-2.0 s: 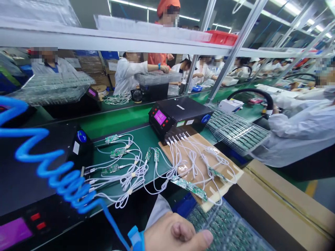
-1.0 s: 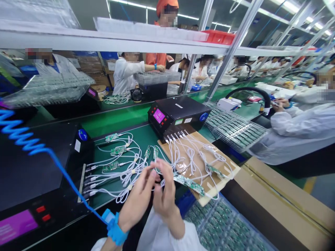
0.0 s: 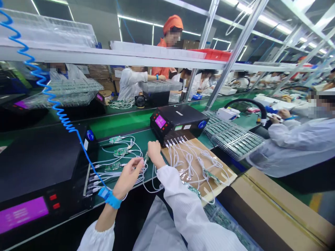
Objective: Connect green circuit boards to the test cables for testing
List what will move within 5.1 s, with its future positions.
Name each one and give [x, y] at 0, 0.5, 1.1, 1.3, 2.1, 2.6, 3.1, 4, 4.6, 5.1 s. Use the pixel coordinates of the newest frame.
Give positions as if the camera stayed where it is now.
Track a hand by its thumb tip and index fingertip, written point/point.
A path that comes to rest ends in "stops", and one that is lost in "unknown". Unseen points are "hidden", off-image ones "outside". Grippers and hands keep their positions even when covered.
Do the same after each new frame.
green circuit board: [146, 159] [143, 153] [141, 146] [141, 146] [151, 158] [153, 149] [153, 150] [151, 149] [147, 148] [157, 172]
green circuit board: hidden hidden hidden hidden [155, 159] [154, 150] [155, 149] [153, 153] [152, 152] hidden
left hand: [144, 159]/[144, 160] [149, 142]/[152, 141] [135, 139]/[140, 138] [135, 139]/[140, 138] [153, 151]/[151, 153] [156, 147]/[154, 148] [157, 151]/[155, 153] [153, 149]/[153, 151] [155, 144]/[151, 146] [166, 169]/[161, 164]
right hand: [151, 147]/[149, 148] [149, 144]/[149, 142] [142, 154]/[143, 153] [143, 154]/[142, 155] [156, 148]/[155, 146] [156, 150]/[157, 149] [158, 150]/[158, 148] [156, 162]/[154, 162] [148, 167]/[153, 157] [169, 177]/[169, 176]

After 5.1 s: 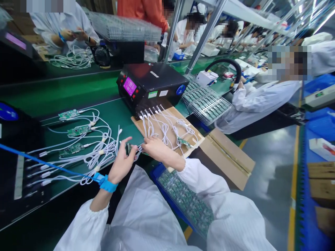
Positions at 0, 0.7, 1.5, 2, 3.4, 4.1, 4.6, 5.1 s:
green circuit board: [129, 148] [144, 149] [142, 148] [141, 147] [145, 159] [150, 165] [158, 161] [153, 156]
green circuit board: [156, 152] [152, 148] [150, 146] [151, 145] [149, 156] hidden hidden hidden
green circuit board: [167, 160] [167, 160] [167, 160] [167, 160] [167, 160] [160, 159] [165, 157] hidden
left hand: [138, 145]/[134, 139] [151, 146]/[150, 142] [147, 142]/[146, 139] [147, 140]/[146, 138] [144, 144]/[144, 147] [160, 158]/[155, 158] [169, 159]/[166, 157] [163, 151]/[159, 147]
right hand: [143, 151]/[144, 149] [150, 145]/[149, 146] [158, 149]/[160, 149] [157, 152]/[158, 151] [157, 154]/[154, 151] [159, 159]/[159, 154] [162, 155]/[163, 153] [172, 153]/[172, 154]

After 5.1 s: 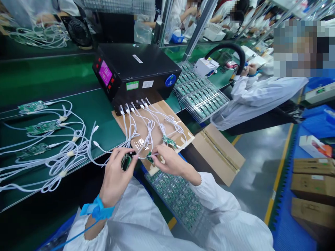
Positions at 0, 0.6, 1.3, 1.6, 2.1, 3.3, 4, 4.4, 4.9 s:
green circuit board: [126, 162] [139, 151] hidden hidden hidden hidden hidden hidden hidden
green circuit board: [169, 142] [169, 142] [169, 142] [169, 142] [168, 129] [168, 130] hidden hidden hidden
stack of green circuit boards: hidden hidden [136, 140] [151, 140] [179, 132] [171, 129] [192, 168] [228, 182] [256, 167]
left hand: [138, 156]/[136, 151] [149, 146]/[148, 142] [128, 129]/[132, 128] [144, 123]/[146, 126] [174, 132]/[168, 126] [170, 124]/[163, 121] [182, 158]/[176, 149] [179, 203]/[163, 171] [174, 199]/[156, 179]
right hand: [151, 157]/[151, 158] [160, 151]/[161, 157] [153, 167]/[147, 154] [169, 166]/[159, 151] [170, 127]/[168, 127] [170, 138]/[170, 139] [188, 154]/[176, 148] [169, 191]/[167, 188] [173, 184]/[170, 189]

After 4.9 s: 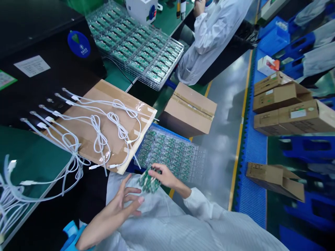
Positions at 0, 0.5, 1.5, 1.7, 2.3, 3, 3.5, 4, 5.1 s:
stack of green circuit boards: [150, 181] [152, 139] [150, 140] [150, 140] [149, 141] [148, 142] [148, 144] [148, 144] [152, 140]
left hand: [142, 194]/[131, 174] [134, 199]/[134, 184] [130, 198]/[134, 185] [128, 198]/[133, 185] [129, 199]/[133, 185] [134, 197]/[137, 185] [133, 198]/[136, 186] [135, 198]/[138, 186] [142, 197]/[143, 187]
right hand: [148, 171]/[150, 173] [153, 136]/[152, 137] [152, 140]/[152, 140] [153, 140]/[152, 140] [149, 147]/[149, 147] [148, 148]/[151, 146] [149, 150]/[150, 148] unknown

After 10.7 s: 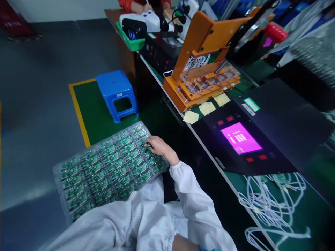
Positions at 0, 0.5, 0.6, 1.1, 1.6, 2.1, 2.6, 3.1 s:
bunch of green circuit boards: [148, 145] [153, 142] [153, 142] [191, 165] outside outside outside outside
white test cable: hidden outside outside outside outside outside [273, 244] [271, 235]
right hand: [147, 145]/[146, 145] [146, 146]/[144, 147] [147, 146]/[145, 148] [194, 160]/[189, 155] outside outside outside [323, 237]/[315, 241]

